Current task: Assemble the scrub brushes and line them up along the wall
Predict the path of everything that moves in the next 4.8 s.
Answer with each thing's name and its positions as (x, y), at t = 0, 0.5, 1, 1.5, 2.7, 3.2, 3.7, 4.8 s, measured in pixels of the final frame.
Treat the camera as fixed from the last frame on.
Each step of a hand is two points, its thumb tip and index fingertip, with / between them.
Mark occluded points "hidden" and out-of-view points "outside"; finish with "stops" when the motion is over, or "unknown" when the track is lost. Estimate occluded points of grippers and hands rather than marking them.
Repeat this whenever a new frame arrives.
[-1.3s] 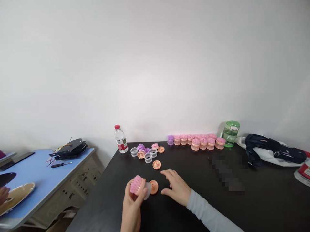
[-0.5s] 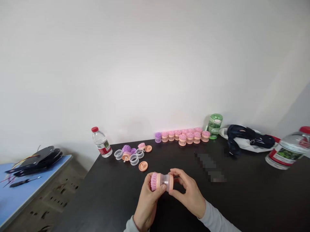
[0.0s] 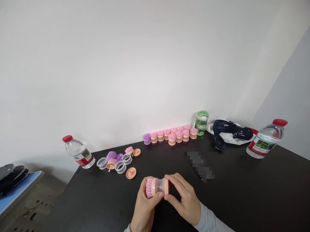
pink scrub brush with clear body: (155, 188) (155, 190) (156, 193) (162, 198) (164, 142) stops
orange brush cap: (166, 187) (166, 188) (168, 192) (175, 197) (165, 147) stops
clear plastic brush body: (127, 159) (127, 159) (127, 159) (127, 159) (127, 159) hidden hidden (131, 193)
orange brush cap: (131, 173) (131, 173) (131, 173) (131, 173) (131, 173) (131, 173) (131, 173) (140, 189)
left hand: (164, 191)/(157, 182) (165, 195)/(155, 183) (167, 201)/(156, 185) (174, 213)/(162, 189) (166, 142)/(163, 137) (135, 153)/(132, 150) unknown
right hand: (166, 194)/(164, 179) (170, 204)/(165, 174) (170, 209)/(167, 177) (180, 208)/(175, 179) unknown

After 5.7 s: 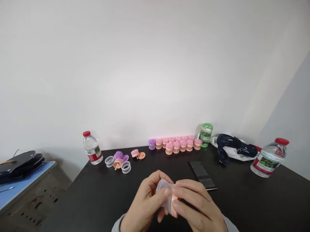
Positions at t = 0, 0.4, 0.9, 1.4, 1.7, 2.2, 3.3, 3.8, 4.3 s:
clear plastic brush body: (164, 192) (168, 188) (163, 173) (162, 172) (143, 193) hidden (143, 207) hidden hidden
orange brush cap: (174, 203) (180, 190) (172, 173) (169, 172) (142, 195) hidden (136, 211) hidden hidden
pink bristle brush head: (135, 153) (135, 153) (135, 153) (135, 153) (135, 153) (133, 154) (155, 202) (172, 203) (191, 205)
left hand: (172, 189)/(172, 189) (178, 192)/(173, 181) (172, 182)/(163, 164) (167, 181)/(161, 168) (144, 198)/(147, 185) unknown
right hand: (180, 209)/(172, 205) (184, 215)/(176, 184) (179, 195)/(176, 157) (168, 180)/(165, 162) (155, 177)/(150, 164) (130, 153)/(131, 149) (156, 219)/(157, 198) (176, 222)/(165, 218) (192, 227)/(185, 200)

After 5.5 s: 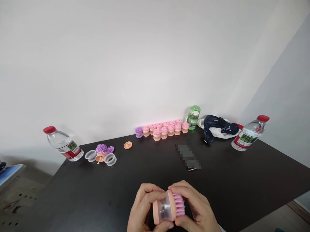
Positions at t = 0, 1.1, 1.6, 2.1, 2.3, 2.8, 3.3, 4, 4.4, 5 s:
clear plastic brush body: (164, 209) (146, 166) (149, 139) stops
orange brush cap: (156, 212) (144, 168) (149, 142) stops
pink bristle brush head: (177, 204) (149, 163) (149, 136) stops
pink bristle brush head: (101, 157) (101, 157) (101, 157) (101, 157) (101, 157) (101, 157) (139, 167) (164, 158) (160, 167) (153, 182)
clear plastic brush body: (110, 159) (110, 159) (110, 159) (110, 159) (110, 159) (149, 163) (152, 169) (139, 191) (135, 182) (140, 185)
purple bristle brush head: (101, 149) (101, 149) (101, 149) (102, 150) (114, 152) (126, 155) stops
clear plastic brush body: (91, 156) (91, 156) (91, 156) (102, 159) (107, 160) (120, 163) (118, 168) stops
purple brush cap: (110, 150) (110, 150) (110, 150) (110, 150) (121, 153) (136, 151) stops
left hand: (173, 227)/(166, 198) (150, 169)/(151, 162) (149, 139)/(146, 136) (103, 150)/(99, 146) (115, 154)/(111, 150) (126, 169)/(129, 160) (140, 172)/(139, 167) (149, 212)/(145, 187) (129, 173)/(137, 176) (141, 191)/(142, 179)
right hand: (180, 227)/(171, 195) (167, 181)/(166, 167) unknown

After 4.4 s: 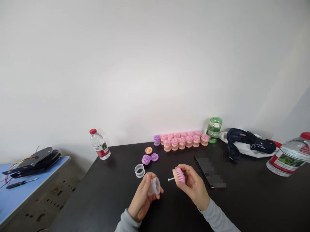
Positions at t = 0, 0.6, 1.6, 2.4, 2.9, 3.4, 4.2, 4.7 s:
pink bristle brush head: (179, 176) (172, 188) (174, 193) (171, 197) (171, 186) (174, 187) (140, 178) (143, 180)
clear plastic brush body: (155, 186) (161, 185) (162, 190) (161, 192) (166, 183) (172, 185) (145, 174) (143, 178)
left hand: (151, 175)/(157, 180) (163, 193)/(163, 183) (169, 201)/(165, 187) (160, 182)/(168, 199) (167, 194)/(163, 182) (170, 196)/(164, 187) (145, 177)/(139, 171) (147, 179)/(143, 172)
right hand: (177, 181)/(178, 168) (169, 199)/(170, 179) (170, 211)/(170, 190) (173, 201)/(164, 208) (165, 207)/(168, 176) (171, 198)/(170, 178) (155, 162)/(155, 155) (142, 149)/(143, 146)

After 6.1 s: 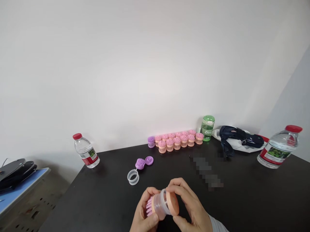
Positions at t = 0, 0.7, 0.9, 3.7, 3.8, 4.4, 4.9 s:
pink bristle brush head: (152, 206) (151, 212) (151, 213) (160, 199) (155, 173) (157, 146) (155, 148)
clear plastic brush body: (161, 203) (162, 207) (162, 208) (168, 192) (159, 171) (157, 160) (155, 152)
orange brush cap: (172, 203) (170, 204) (170, 205) (172, 190) (162, 170) (158, 161) (156, 155)
left hand: (158, 215)/(159, 196) (160, 223)/(158, 199) (160, 227)/(158, 201) (165, 196)/(159, 180) (157, 175)/(156, 166) (158, 149)/(156, 143) (145, 167)/(143, 163)
right hand: (176, 217)/(166, 195) (174, 226)/(165, 191) (174, 227)/(164, 192) (171, 203)/(168, 179) (174, 199)/(170, 177) (175, 205)/(163, 189) (176, 214)/(162, 199)

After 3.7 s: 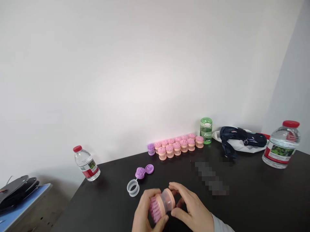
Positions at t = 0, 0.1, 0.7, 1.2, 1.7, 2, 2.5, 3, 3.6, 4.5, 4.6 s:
pink bristle brush head: (156, 208) (151, 181) (156, 153) (154, 155) stops
clear plastic brush body: (166, 201) (158, 179) (156, 167) (154, 159) stops
orange brush cap: (171, 198) (161, 178) (157, 169) (155, 162) stops
purple bristle brush head: (140, 173) (140, 173) (141, 175) (141, 176) (129, 181) (132, 185) (168, 207) (170, 207) stops
clear plastic brush body: (133, 188) (133, 188) (133, 188) (133, 188) (133, 188) (135, 193) (162, 215) (159, 213) (158, 212) (159, 210) (160, 213)
left hand: (164, 206)/(157, 189) (156, 184)/(154, 173) (158, 156)/(156, 150) (145, 176)/(143, 172) (131, 181)/(126, 181) (135, 192)/(129, 183) (167, 221)/(169, 198) (170, 219)/(164, 204) (164, 215)/(163, 202) (158, 214)/(162, 200) (158, 209)/(164, 208)
right hand: (170, 213)/(167, 187) (174, 209)/(169, 185) (177, 216)/(164, 199) (179, 227)/(163, 210) (180, 223)/(164, 209) (182, 224)/(164, 211) (172, 220)/(163, 193) (174, 217)/(165, 194) (171, 221)/(168, 201) (172, 215)/(169, 199) (171, 216)/(169, 200)

